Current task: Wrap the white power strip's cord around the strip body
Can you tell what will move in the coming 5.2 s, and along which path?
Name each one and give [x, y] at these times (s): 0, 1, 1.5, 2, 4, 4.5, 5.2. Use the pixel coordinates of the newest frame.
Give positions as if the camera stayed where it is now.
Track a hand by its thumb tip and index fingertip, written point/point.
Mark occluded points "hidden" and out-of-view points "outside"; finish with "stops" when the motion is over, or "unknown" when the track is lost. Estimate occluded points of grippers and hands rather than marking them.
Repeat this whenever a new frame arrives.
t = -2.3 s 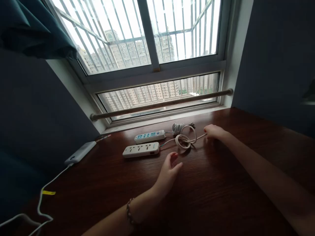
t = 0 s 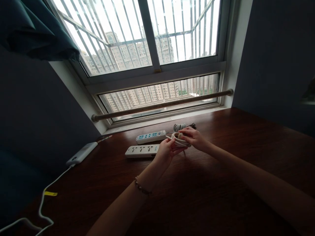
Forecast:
white power strip with cord: [143, 151] [142, 151] [142, 151] [140, 151] [97, 137] [99, 128] [105, 118]
left hand: [177, 139]/[179, 137] [170, 135]/[175, 138] [169, 139]/[173, 138] [166, 137]/[170, 136] [106, 136]/[96, 140] [107, 127]/[96, 123] [111, 124]/[98, 114]
right hand: [181, 137]/[178, 132] [185, 143]/[179, 133] [188, 141]/[183, 131] [190, 136]/[187, 135] unknown

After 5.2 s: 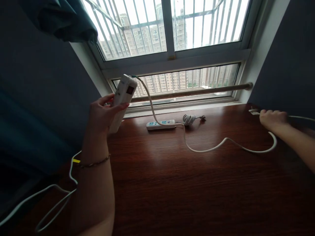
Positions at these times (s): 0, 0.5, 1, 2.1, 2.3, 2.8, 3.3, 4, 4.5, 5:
white power strip with cord: [122, 100] [134, 107] [144, 105] [167, 128] [164, 124] [166, 122] [159, 116] [169, 116] [179, 129] [190, 123]
left hand: [129, 105]/[116, 95] [141, 117]/[134, 99] [150, 109]/[143, 102] [165, 132]/[170, 122] [162, 126]/[169, 118] [164, 124]/[169, 114] [162, 125]/[157, 112] [172, 128]/[167, 114] [168, 131]/[181, 121] [180, 136]/[182, 115]

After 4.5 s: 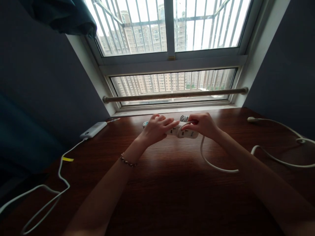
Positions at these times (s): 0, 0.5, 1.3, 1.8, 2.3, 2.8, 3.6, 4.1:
white power strip with cord: [176, 129] [187, 124] [175, 127] [192, 142] [187, 119] [167, 118] [195, 148] [189, 120]
left hand: [165, 131]/[178, 122] [177, 137]/[180, 116] [173, 139]/[172, 121] [180, 141]/[190, 131] [185, 136]/[178, 116] [169, 129]/[161, 118] [184, 150]/[191, 135] [190, 140]/[181, 122]

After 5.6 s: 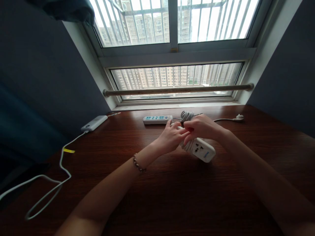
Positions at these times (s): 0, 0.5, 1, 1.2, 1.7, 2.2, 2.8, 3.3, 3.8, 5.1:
white power strip with cord: [191, 145] [202, 145] [190, 112] [174, 110] [172, 108] [179, 117] [195, 141] [205, 149] [191, 111] [173, 123]
left hand: [182, 139]/[191, 134] [189, 149]/[193, 122] [188, 125]/[186, 115] [170, 113]/[178, 116] [167, 110]/[175, 114] [180, 125]/[171, 112] [184, 145]/[185, 132] [190, 154]/[201, 135] [181, 127]/[177, 107] [169, 118]/[171, 129]
right hand: [183, 143]/[191, 132] [188, 117]/[195, 121] [187, 119]/[188, 122] [186, 121]/[189, 123] [189, 118]/[193, 120] [188, 123]/[191, 128] [181, 131]/[190, 132] [188, 120]/[194, 126] [195, 122]/[195, 120] [204, 120]/[205, 124]

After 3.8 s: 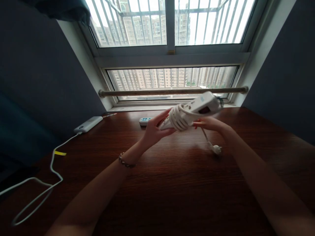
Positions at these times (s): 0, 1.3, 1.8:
white power strip with cord: [186, 114] [168, 126] [188, 149]
left hand: [175, 130]/[172, 110] [165, 120]/[166, 131] [182, 142]/[178, 148]
right hand: [190, 124]/[191, 122] [196, 123]/[197, 128] [185, 111]/[185, 123]

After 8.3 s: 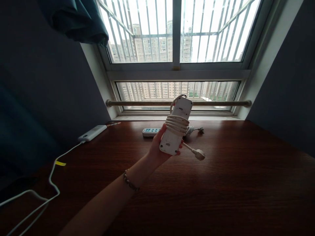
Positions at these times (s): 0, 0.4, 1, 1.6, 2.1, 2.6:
white power strip with cord: [176, 126] [171, 123] [168, 123] [174, 134] [181, 140] [178, 135]
left hand: [165, 125]/[182, 134] [160, 123]/[179, 130] [158, 122]/[175, 129] [168, 130]/[180, 138] [174, 133]/[186, 144] [176, 133]/[183, 138]

